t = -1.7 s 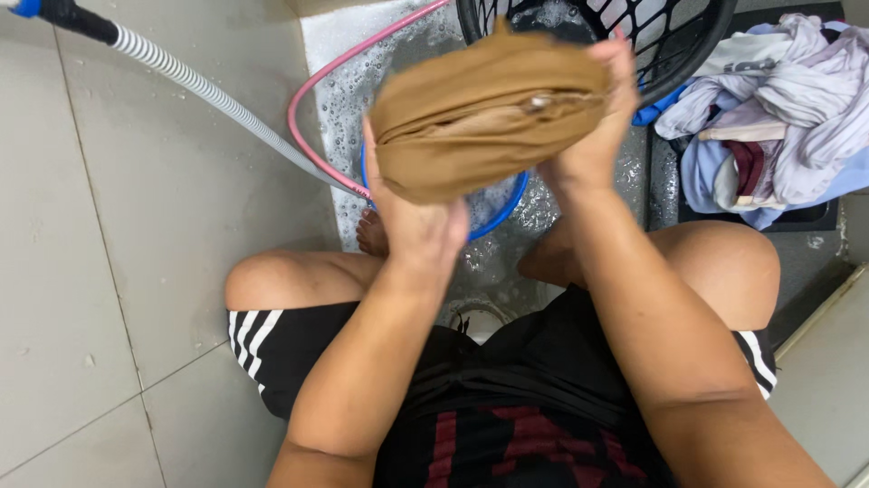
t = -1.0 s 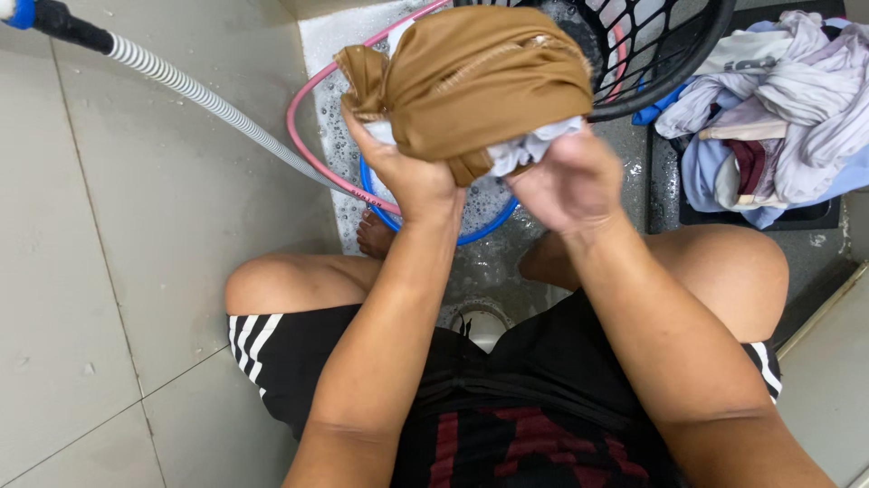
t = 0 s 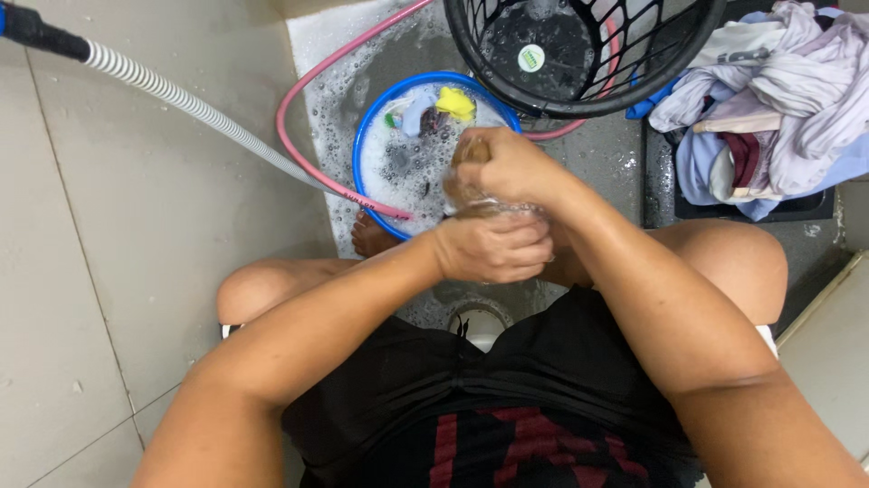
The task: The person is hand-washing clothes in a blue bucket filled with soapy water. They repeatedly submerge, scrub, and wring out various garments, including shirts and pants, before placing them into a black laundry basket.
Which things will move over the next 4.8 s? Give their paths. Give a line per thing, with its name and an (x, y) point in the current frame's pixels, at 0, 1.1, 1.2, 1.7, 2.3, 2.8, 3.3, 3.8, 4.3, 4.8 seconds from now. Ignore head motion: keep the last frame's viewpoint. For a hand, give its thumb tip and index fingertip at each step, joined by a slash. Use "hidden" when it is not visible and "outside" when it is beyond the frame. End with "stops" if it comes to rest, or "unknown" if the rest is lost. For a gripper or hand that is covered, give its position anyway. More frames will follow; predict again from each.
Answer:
tan brown garment: (472, 176) (758, 75) (777, 68) (782, 89) (803, 96) (807, 73) (827, 104) stops
dark olive garment: hidden hidden hidden hidden hidden hidden (453, 170) (476, 132) (468, 132) (468, 158)
left hand: (526, 254)/(541, 248) (472, 188)/(459, 150) (466, 191)/(455, 156) (457, 195)/(446, 164) (447, 198)/(433, 167) (437, 201)/(423, 166) (441, 156)/(441, 141) (467, 170)/(449, 103) (435, 160)/(423, 128) (437, 189)/(434, 151)
right hand: (461, 168)/(458, 153) (785, 97)/(840, 77) (775, 106)/(829, 86) (765, 126)/(868, 89) (758, 81)/(788, 58) (781, 82)/(852, 48) (571, 175)/(560, 123) (474, 143)/(477, 122) (507, 160)/(509, 111) (484, 182)/(470, 156)

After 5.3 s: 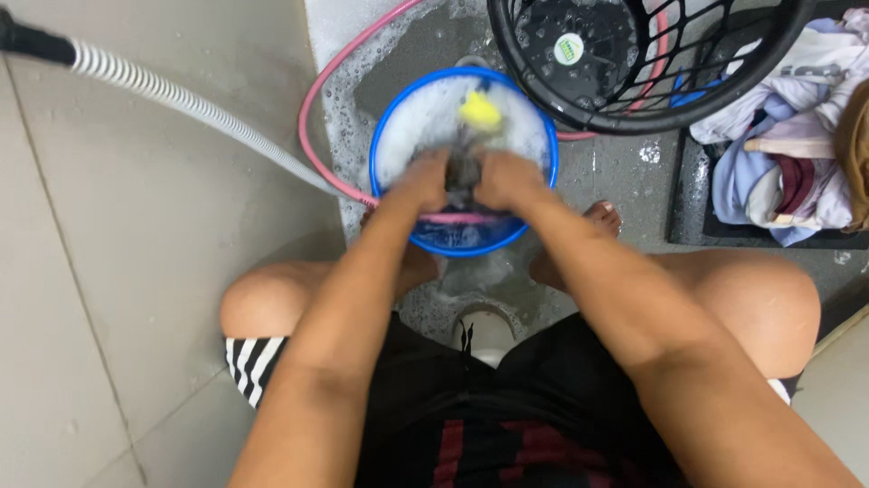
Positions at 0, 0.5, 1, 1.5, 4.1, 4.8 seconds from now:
dark olive garment: (463, 174) (527, 131) (501, 134) (523, 149) outside outside
left hand: (446, 195)/(446, 162) (505, 161)/(456, 86) (479, 155)/(455, 107) (448, 138)/(479, 124) (720, 163)/(724, 122) (614, 199)/(614, 164)
right hand: (484, 189)/(481, 168) (544, 214)/(531, 145) (593, 133)/(499, 126) (557, 157)/(542, 118) outside outside/(841, 207)

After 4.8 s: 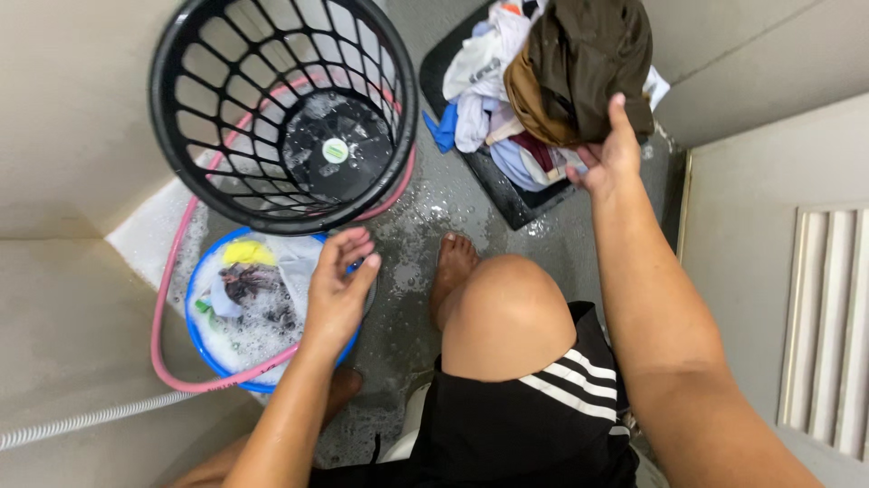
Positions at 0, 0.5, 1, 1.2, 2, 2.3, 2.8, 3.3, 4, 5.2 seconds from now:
dark olive garment: (591, 65) (548, 136) stops
pale blue garment: (224, 301) (224, 301) (224, 301) (224, 301) (238, 315) (179, 321) (262, 274) (296, 248) (186, 287) (301, 269)
left hand: (377, 261)/(363, 234) (253, 334)/(226, 321) (298, 333)/(289, 316) (295, 333)/(287, 315) (225, 323)/(211, 318) (203, 361)/(153, 311) (277, 320)/(226, 280) (333, 336)/(318, 300) (281, 309)/(223, 279) (321, 315)/(308, 289)
right hand: (616, 97)/(598, 121) (425, 237)/(429, 211) (308, 309)/(278, 278) (343, 313)/(329, 292) (241, 323)/(229, 297) (126, 374)/(111, 335) (308, 306)/(267, 259) (349, 297)/(329, 270) (71, 438)/(26, 417) (345, 286)/(335, 270)

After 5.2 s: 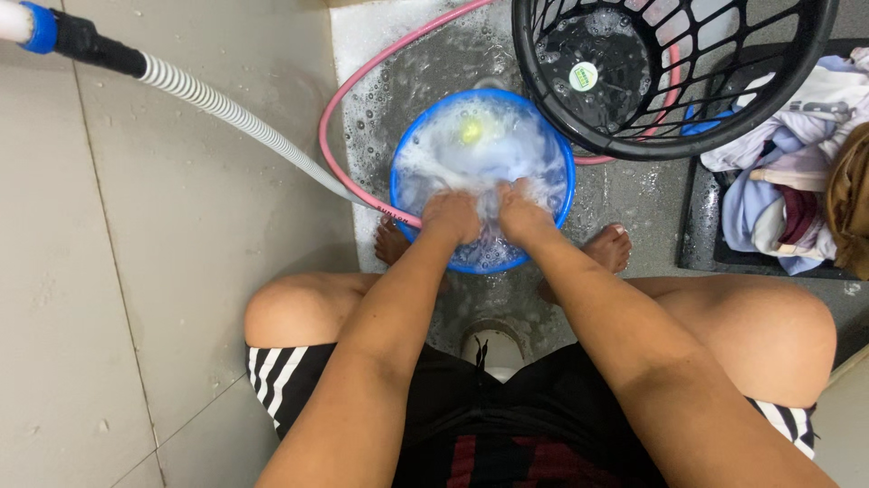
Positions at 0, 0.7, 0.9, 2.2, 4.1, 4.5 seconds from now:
pale blue garment: (482, 169) (575, 157) (576, 161) (613, 196) outside outside
left hand: (477, 220)/(476, 190) (495, 160)/(465, 124) (491, 136)/(454, 123) (618, 274)/(631, 277) (551, 245)/(547, 206) (550, 244)/(545, 211)
right hand: (505, 211)/(503, 190) (626, 192)/(642, 131) (661, 204)/(714, 125) (707, 126)/(602, 136) outside (858, 185)/outside

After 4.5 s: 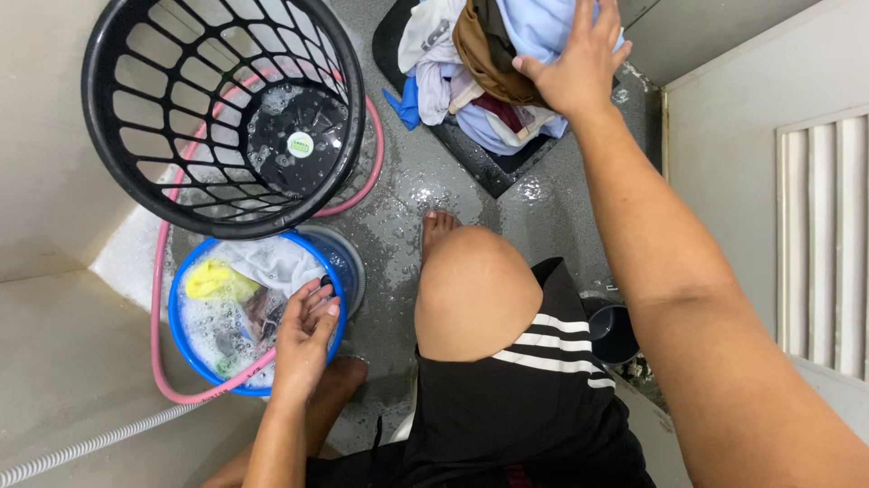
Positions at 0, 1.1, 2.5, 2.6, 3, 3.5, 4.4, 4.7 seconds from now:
pale blue garment: (546, 27) (524, 76) stops
blue printed cap: hidden hidden (237, 302) (205, 314) (181, 306) (252, 290) (176, 263) (252, 264)
white and black garment: (274, 264) (262, 251) (245, 347) stops
left hand: (334, 309)/(319, 283) (300, 339)/(289, 330) (306, 317)/(270, 309) (268, 306)/(235, 303) (227, 311)/(197, 305) (270, 319)/(242, 299) (207, 299)/(178, 282) (275, 304)/(219, 274)
right hand: (521, 67)/outside (319, 273)/(281, 254) (260, 286)/(253, 273) (225, 291)/(219, 275) (214, 297)/(220, 268) (300, 305)/(284, 267) (132, 311)/(113, 273) (284, 282)/(270, 240)

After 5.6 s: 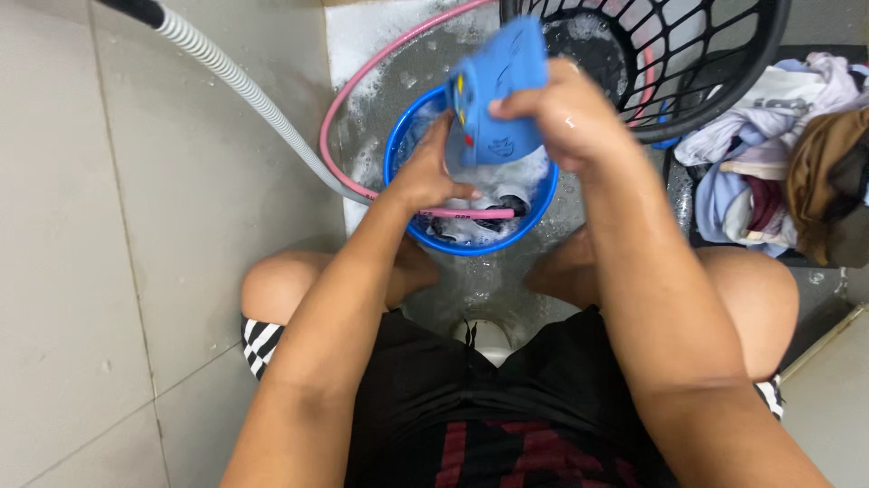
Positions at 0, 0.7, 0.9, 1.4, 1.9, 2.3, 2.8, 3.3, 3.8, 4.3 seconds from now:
blue printed cap: (497, 95) (507, 157) (506, 162) (502, 154) (486, 169) (544, 149) outside outside outside hidden
white and black garment: (500, 201) (500, 201) (500, 201) (500, 201) (500, 201) (500, 201) (500, 201) (500, 201) (500, 201) (461, 199)
left hand: (478, 195)/(449, 103) (451, 131)/(470, 142) (462, 137)/(474, 158) (444, 135)/(438, 138) (432, 139)/(463, 153) (452, 126)/(459, 112) (480, 144)/(477, 128) (480, 159)/(474, 137) (446, 202)/(440, 152) (440, 195)/(442, 183)
right hand: (496, 107)/(487, 88) (514, 163)/(511, 141) (493, 178)/(500, 155) (482, 180)/(487, 167) (474, 199)/(486, 190) (540, 154)/(562, 125) outside outside (642, 171)/(637, 137) (482, 206)/(475, 183)

